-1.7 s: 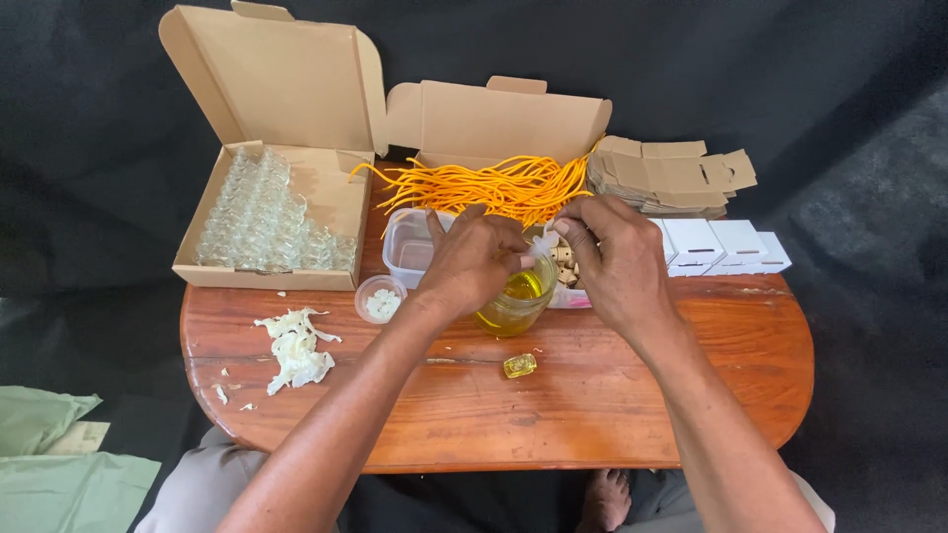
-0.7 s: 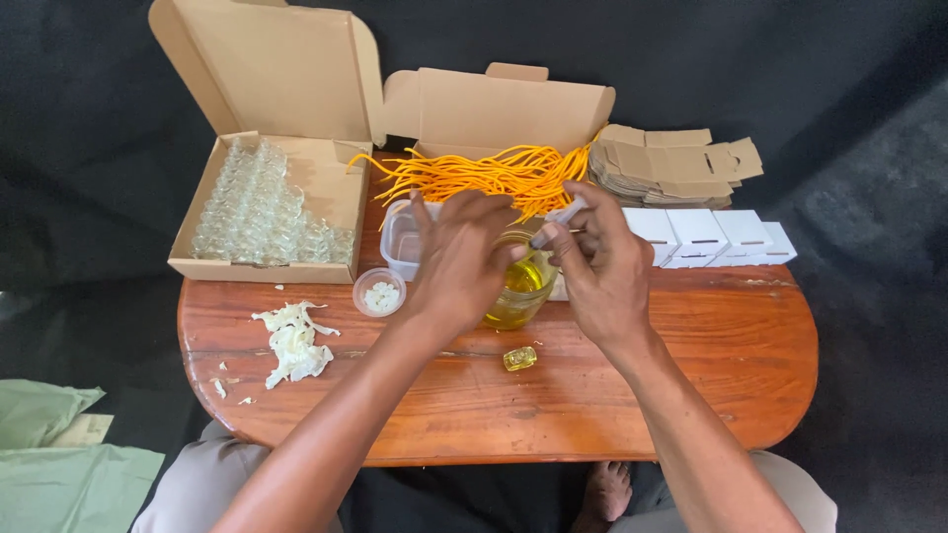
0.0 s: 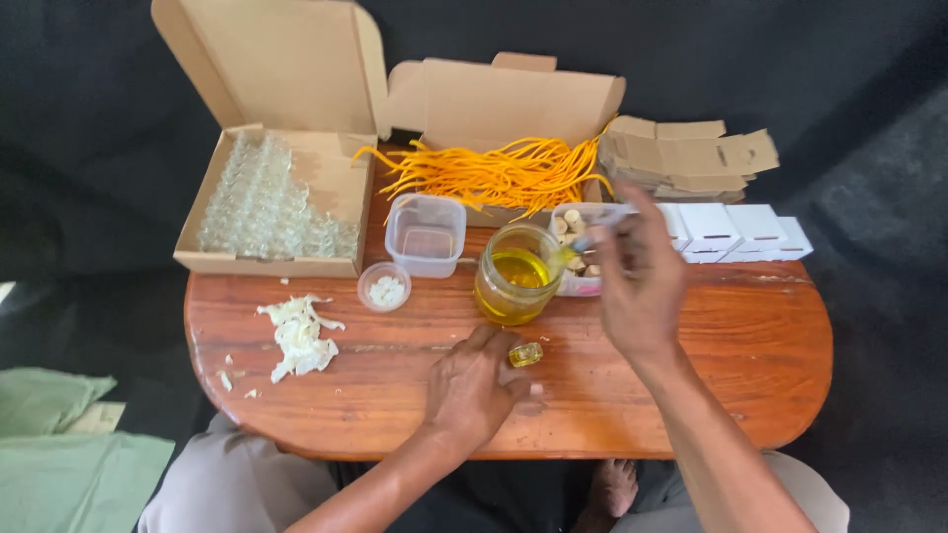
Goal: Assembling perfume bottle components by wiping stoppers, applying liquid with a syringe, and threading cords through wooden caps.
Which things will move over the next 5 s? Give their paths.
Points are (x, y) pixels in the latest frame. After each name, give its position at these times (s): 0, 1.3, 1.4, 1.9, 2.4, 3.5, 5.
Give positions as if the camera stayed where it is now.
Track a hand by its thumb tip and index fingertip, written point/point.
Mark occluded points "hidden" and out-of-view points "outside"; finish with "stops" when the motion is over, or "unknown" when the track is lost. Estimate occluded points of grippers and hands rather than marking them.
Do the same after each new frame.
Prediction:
plastic syringe: (587, 243) (599, 310) (598, 310) (593, 314) (588, 318) stops
small glass perfume bottle: (524, 354) (551, 353) stops
left hand: (533, 385)/(518, 342) (554, 367)/(558, 345) stops
right hand: (598, 227)/(618, 185) (602, 311)/(632, 262) (600, 311)/(632, 261) (599, 314)/(624, 265) (593, 317)/(615, 266) (581, 322)/(600, 271) (581, 321)/(596, 277)

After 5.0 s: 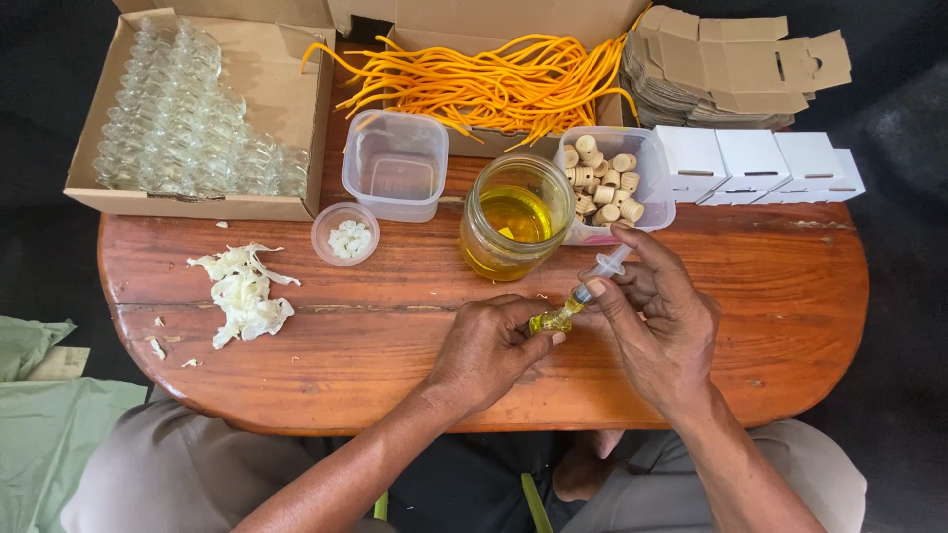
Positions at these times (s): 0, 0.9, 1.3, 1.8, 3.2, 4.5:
plastic syringe: (594, 281) (591, 285) (591, 285) (590, 286) (614, 299) (421, 185)
right hand: (591, 285)/(615, 229) (594, 287)/(612, 234) (604, 283)/(617, 234) (595, 285)/(605, 242) (612, 295)/(639, 261) (249, 347)/(167, 308)

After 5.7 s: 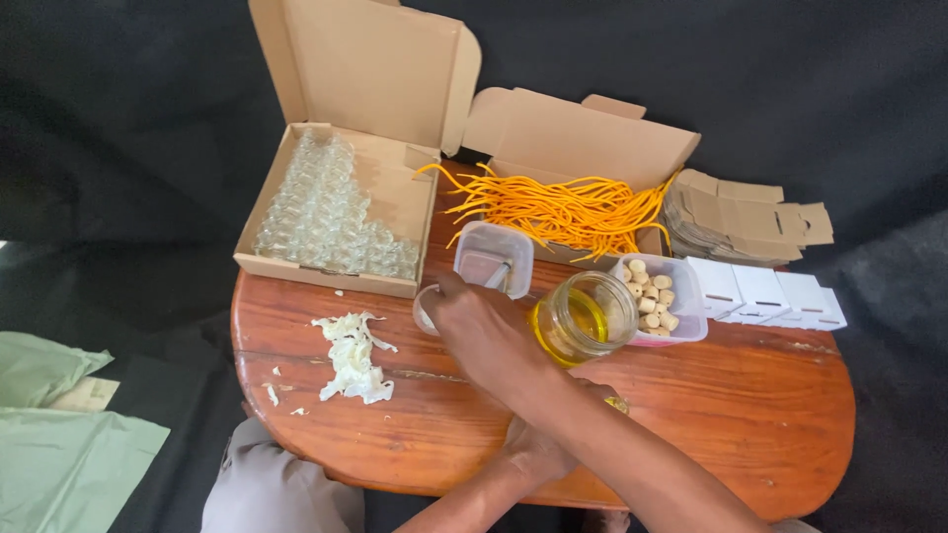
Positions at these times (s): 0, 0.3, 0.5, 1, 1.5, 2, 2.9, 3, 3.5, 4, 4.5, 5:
small white stopper: hidden hidden (648, 389) (632, 396) (631, 403) (628, 404) hidden hidden hidden hidden hidden hidden
left hand: (600, 393)/(609, 368) (607, 433)/(623, 400) (612, 414)/(619, 401) (612, 416)/(612, 407) (615, 416)/(618, 393) (615, 415)/(615, 397) (614, 419)/(620, 401) (605, 419)/(615, 397) (591, 418)/(613, 393) (590, 425)/(619, 395) (587, 419)/(615, 393) (580, 427)/(620, 396)
right hand: (451, 311)/(439, 324) (582, 413)/(566, 409) (657, 391)/(643, 380) (640, 391)/(633, 392) (632, 402)/(633, 396) (630, 404)/(632, 396) (630, 405)/(626, 403) (627, 410)/(615, 403) (625, 410)/(619, 407) (630, 415)/(625, 413) (629, 412)/(622, 412) (623, 409)/(623, 414)

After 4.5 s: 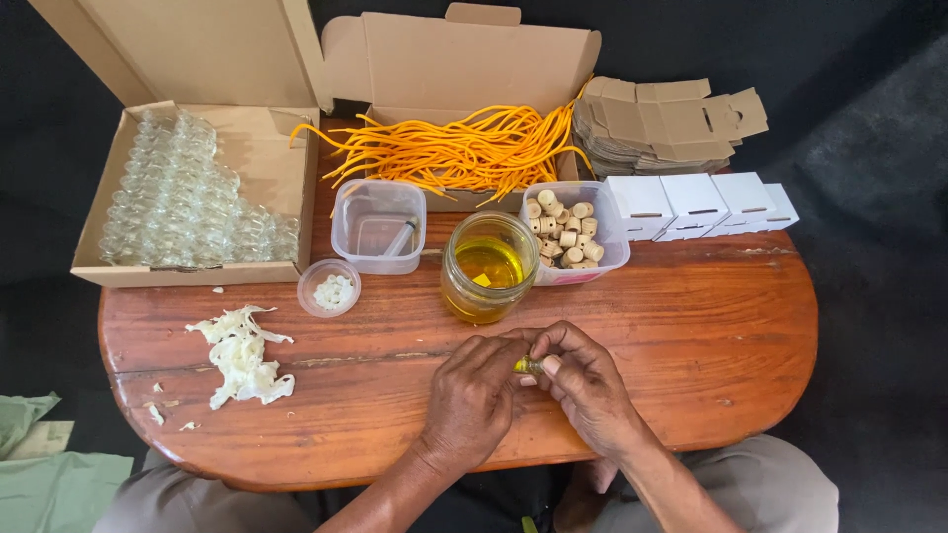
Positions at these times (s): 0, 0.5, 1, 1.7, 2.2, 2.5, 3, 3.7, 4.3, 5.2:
small glass perfume bottle: (527, 366) (525, 369) (528, 356) (532, 341) (529, 357) (513, 343) (529, 373) (551, 390) (541, 372) (549, 387)
small white stopper: hidden hidden hidden (549, 329) hidden hidden hidden hidden hidden (569, 373)
crumpled white tissue: (247, 373) (247, 373) (247, 373) (300, 367) (570, 347) (527, 337) (553, 354) (558, 363) (562, 371) (584, 361)
left hand: (505, 375)/(530, 341) (498, 386)/(534, 344) (527, 379)/(530, 344) (530, 352)/(529, 335) (536, 363)/(538, 345) (513, 354)/(516, 342) (523, 349)/(526, 346) (538, 358)/(568, 412) (547, 384)/(555, 376) (553, 391)/(550, 404)
right hand: (542, 360)/(539, 360) (537, 358)/(541, 363) (507, 392)/(483, 382) (291, 385)/(268, 373) (572, 354)/(562, 332) (523, 370)/(518, 315) (545, 350)/(548, 355) (563, 339)/(586, 381) (565, 321)/(583, 370) (615, 319)/(589, 332)

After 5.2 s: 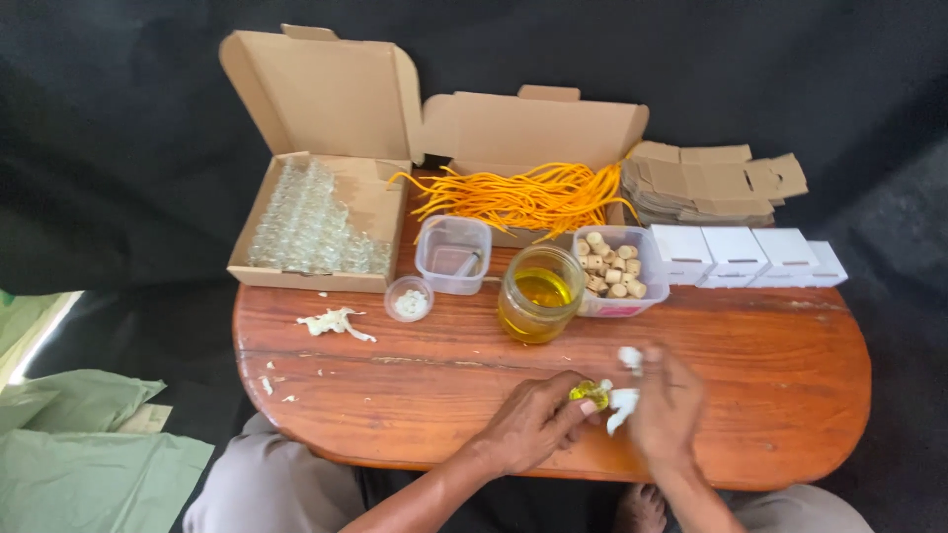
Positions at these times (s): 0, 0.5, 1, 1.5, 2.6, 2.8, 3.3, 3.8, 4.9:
small glass perfume bottle: (588, 395) (606, 387) (593, 373) (564, 364) (559, 367) (555, 364) (532, 354) stops
small white stopper: (606, 385) (623, 379) (613, 372) (579, 365) hidden hidden (535, 352) stops
crumpled white tissue: (625, 394) (375, 373) (341, 365) stops
left hand: (591, 400)/(588, 414) (570, 417)/(578, 402) (579, 399)/(589, 386) (573, 370)/(581, 342) (557, 377)/(557, 351) (549, 374)/(553, 355) (529, 365)/(517, 361) (592, 433)/(559, 424) (594, 425)/(582, 424)
right hand: (653, 349)/(628, 361) (309, 396)/(329, 352) (449, 381)/(392, 367) (570, 386)/(576, 348) (571, 380)/(561, 346) (579, 376)/(560, 344) (639, 282)/(624, 279) (605, 292)/(616, 275) (620, 280)/(624, 278)

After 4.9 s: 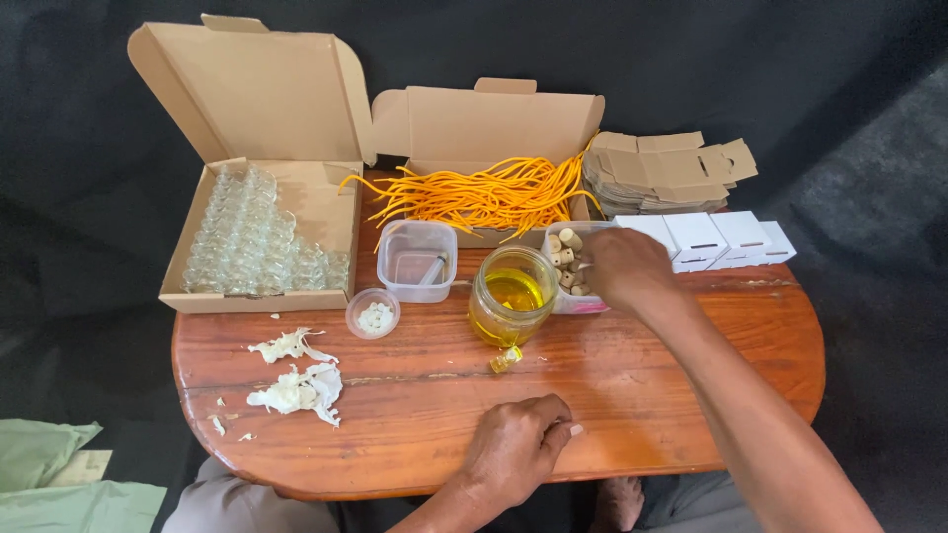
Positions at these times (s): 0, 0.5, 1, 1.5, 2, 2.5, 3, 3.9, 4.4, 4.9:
small glass perfume bottle: (505, 360) (505, 360) (505, 360) (505, 360) (505, 360) (503, 361) (471, 353) stops
small white stopper: (512, 354) (512, 354) (512, 354) (512, 354) (512, 354) (510, 355) (476, 348) stops
wooden cap: hidden (567, 397) (574, 404) (582, 409) (570, 393) hidden hidden (545, 361) stops
orange cord: hidden hidden hidden hidden (579, 162) (732, 345) (783, 461) (668, 424) (568, 355) (595, 375)
left hand: (574, 426)/(562, 426) (569, 396)/(578, 392) (575, 399)/(586, 395) (583, 399)/(590, 407) (572, 387)/(579, 387) (531, 389)/(484, 361) (481, 363)/(462, 361) (543, 352)/(558, 356) stops
right hand: (588, 274)/(591, 272) (571, 409)/(584, 406) (514, 238)/(547, 259) (466, 224)/(463, 231) (625, 150)/(627, 137) (894, 310)/(876, 295) (911, 389)/(909, 405) (600, 331)/(588, 330) (590, 361)/(567, 348) (580, 370)/(572, 367)

